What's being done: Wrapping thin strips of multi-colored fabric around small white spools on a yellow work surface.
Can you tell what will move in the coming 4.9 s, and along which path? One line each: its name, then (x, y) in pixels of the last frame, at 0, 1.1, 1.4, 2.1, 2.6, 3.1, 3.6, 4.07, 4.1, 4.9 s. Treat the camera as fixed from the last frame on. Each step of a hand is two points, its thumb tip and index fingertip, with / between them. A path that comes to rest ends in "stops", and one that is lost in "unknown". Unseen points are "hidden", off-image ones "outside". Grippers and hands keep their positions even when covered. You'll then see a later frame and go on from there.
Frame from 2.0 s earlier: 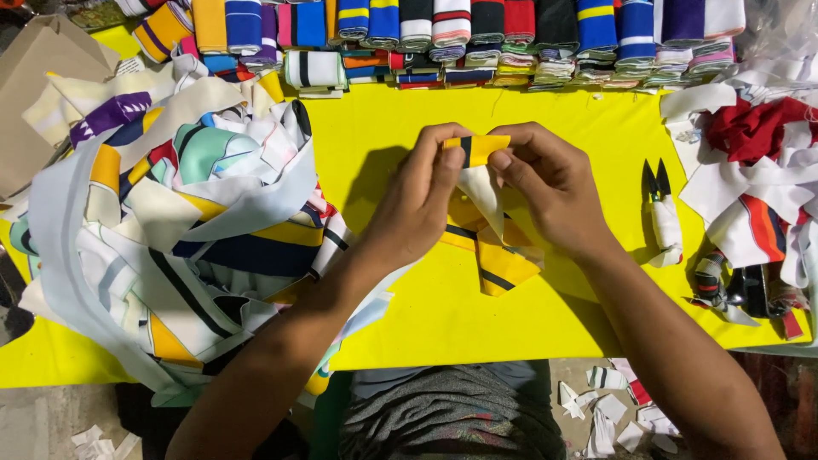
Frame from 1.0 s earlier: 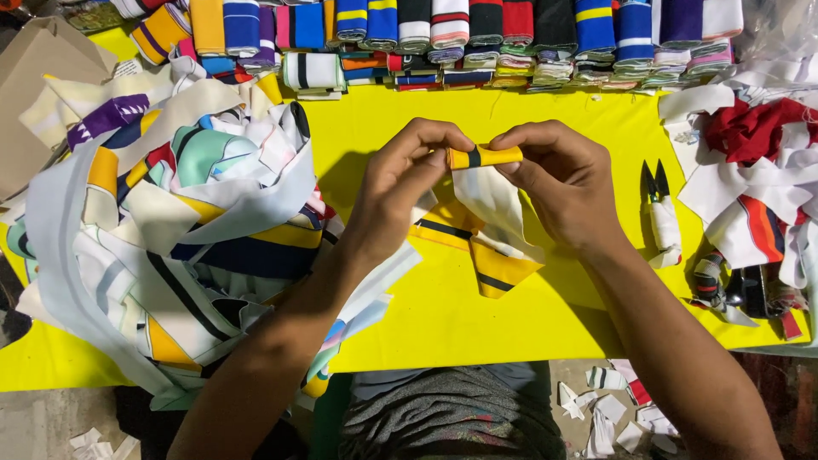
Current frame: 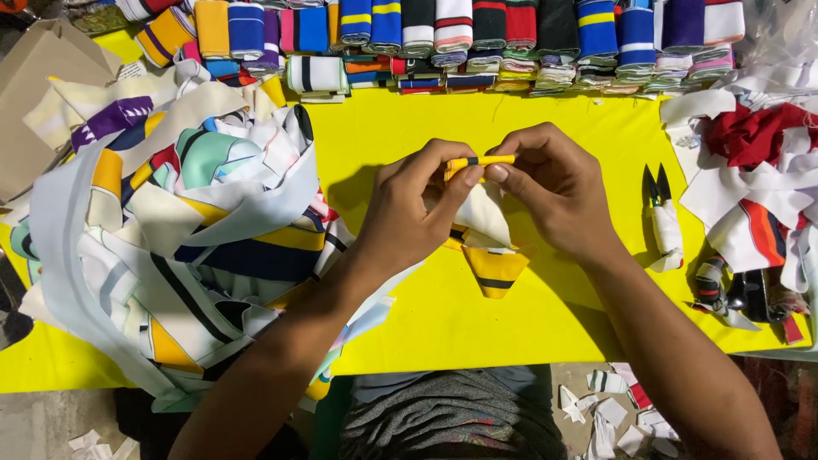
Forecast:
yellow fabric strip with black stripe: (479, 162) (530, 129) (542, 113) (550, 107) (530, 119) (558, 96) (541, 108) (497, 159) (496, 158) (490, 158)
left hand: (472, 174)/(476, 159) (510, 248)/(490, 250) (509, 283)/(466, 284) (533, 263)/(540, 262) (496, 199)/(502, 165) (464, 209)/(452, 164) (487, 229)/(487, 208) (478, 178)/(477, 157) (476, 175)/(477, 157) (472, 180)/(477, 156)
right hand: (497, 173)/(497, 154) (551, 126)/(559, 109) (558, 115)/(567, 103) (564, 115)/(570, 105) (546, 128)/(547, 113) (573, 107)/(574, 99) (556, 118)/(557, 101) (507, 166)/(508, 147) (506, 167)/(507, 148) (501, 169)/(498, 148)

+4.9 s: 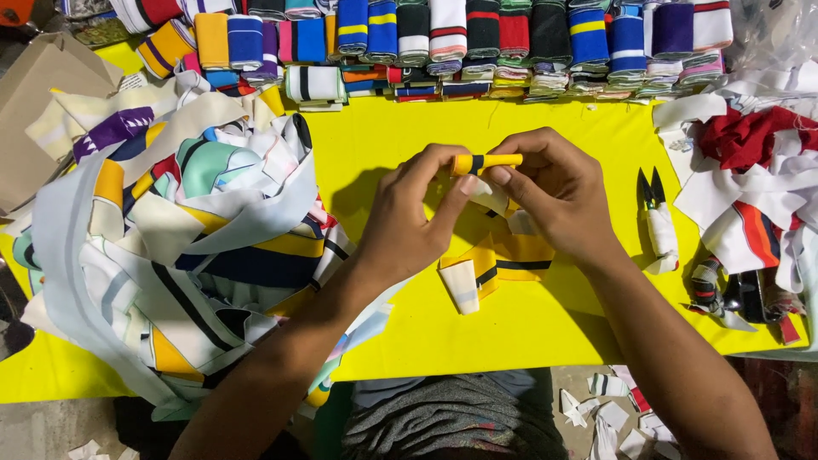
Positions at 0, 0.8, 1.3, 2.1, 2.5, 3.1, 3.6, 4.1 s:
left hand: (468, 184)/(473, 160) (437, 159)/(453, 135) (461, 178)/(460, 157) (448, 172)/(464, 155) (466, 180)/(472, 161) (464, 181)/(465, 160) (461, 176)/(464, 162) (468, 178)/(469, 156)

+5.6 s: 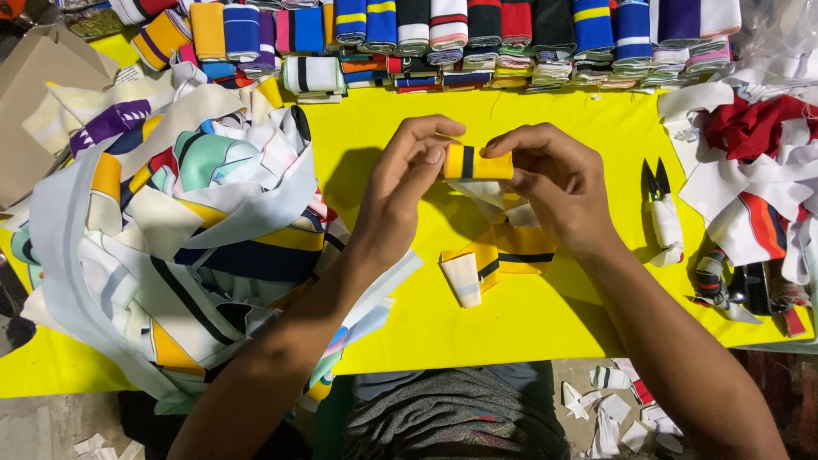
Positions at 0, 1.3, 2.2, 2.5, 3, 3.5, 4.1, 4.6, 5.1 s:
yellow fabric strip with black stripe: (478, 162) (468, 158) (472, 158) (463, 157) (477, 147) (473, 160) (474, 158) (462, 169) (475, 156)
left hand: (437, 151)/(457, 126) (463, 172)/(462, 156) (467, 164)/(465, 148) (457, 161)/(457, 144) (455, 162)/(455, 147) (443, 155)/(451, 141) (458, 167)/(462, 150) (464, 177)/(455, 165) (461, 169)/(461, 152)
right hand: (504, 165)/(495, 146) (494, 170)/(487, 156) (459, 405)/(454, 378) (488, 170)/(484, 136) (492, 160)/(489, 138) (509, 161)/(492, 144) (488, 166)/(483, 144) (480, 175)/(469, 159) (489, 163)/(482, 144)

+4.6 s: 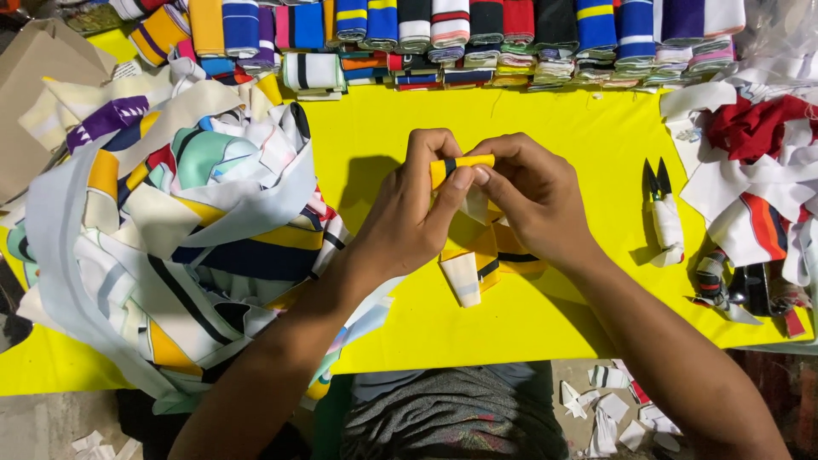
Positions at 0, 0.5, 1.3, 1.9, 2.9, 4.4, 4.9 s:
yellow fabric strip with black stripe: (461, 166) (475, 153) (477, 150) (470, 158) (466, 151) (476, 146) (470, 156)
left hand: (463, 173)/(455, 162) (461, 166)/(461, 148) (457, 164)/(465, 140) (459, 171)/(469, 141) (448, 159)/(460, 148) (445, 155)/(458, 127) (454, 160)/(451, 134)
right hand: (480, 172)/(469, 156) (489, 160)/(482, 140) (492, 159)/(489, 138) (503, 158)/(492, 125) (488, 155)/(466, 127) (494, 153)/(492, 131) (503, 154)/(486, 138)

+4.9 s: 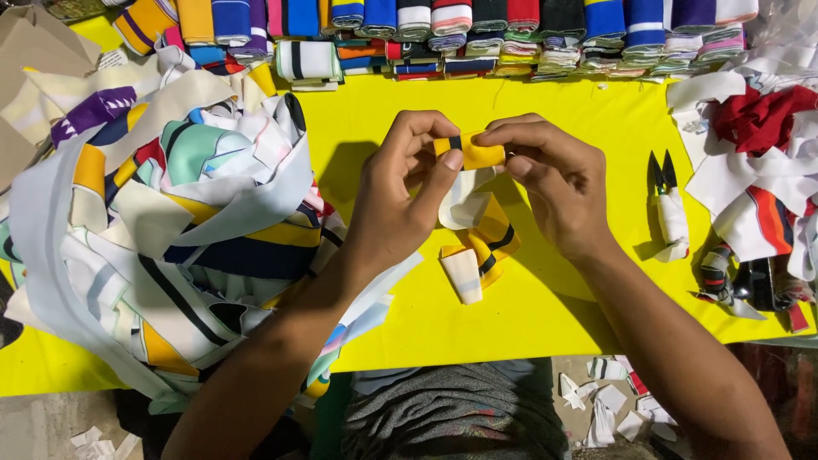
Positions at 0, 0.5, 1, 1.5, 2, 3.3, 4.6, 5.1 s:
left hand: (456, 157)/(453, 130) (457, 155)/(457, 134) (455, 155)/(465, 149) stops
right hand: (506, 149)/(488, 134) (496, 148)/(488, 106) (490, 152)/(475, 122) (498, 150)/(483, 133) (496, 154)/(487, 134) stops

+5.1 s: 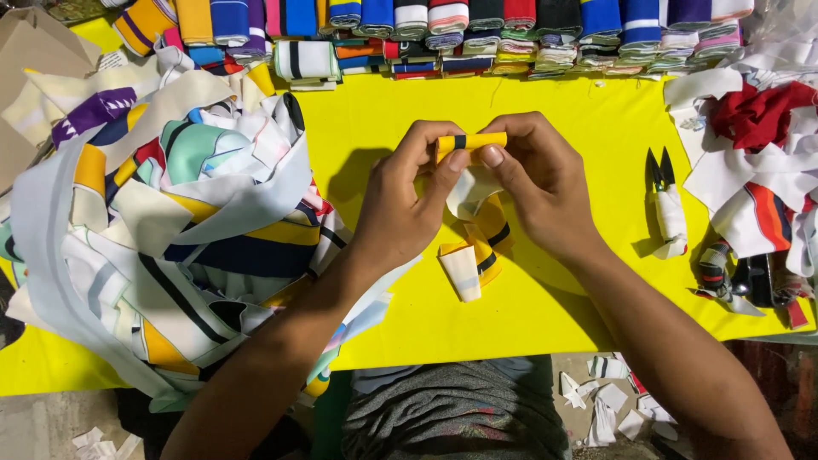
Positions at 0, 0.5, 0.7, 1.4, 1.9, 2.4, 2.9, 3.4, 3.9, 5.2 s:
yellow fabric strip with black stripe: (472, 143) (471, 145) (474, 146) (475, 141) (478, 143) (478, 144) (474, 153) (474, 148) (463, 157) (567, 79)
left hand: (457, 159)/(462, 144) (462, 159)/(464, 144) (460, 158)/(464, 146) (458, 159)/(461, 140) (457, 160)/(461, 137) (453, 155)/(466, 130) (462, 162)/(471, 136) (459, 163)/(465, 148) (465, 169)/(457, 154) (472, 184)/(472, 156)
right hand: (490, 151)/(481, 131) (488, 153)/(480, 138) (486, 155)/(482, 135) (489, 155)/(488, 136) (490, 156)/(488, 137) (492, 153)/(492, 130) (500, 160)/(484, 127) (486, 158)/(481, 139) (479, 167)/(470, 144) (587, 90)/(594, 78)

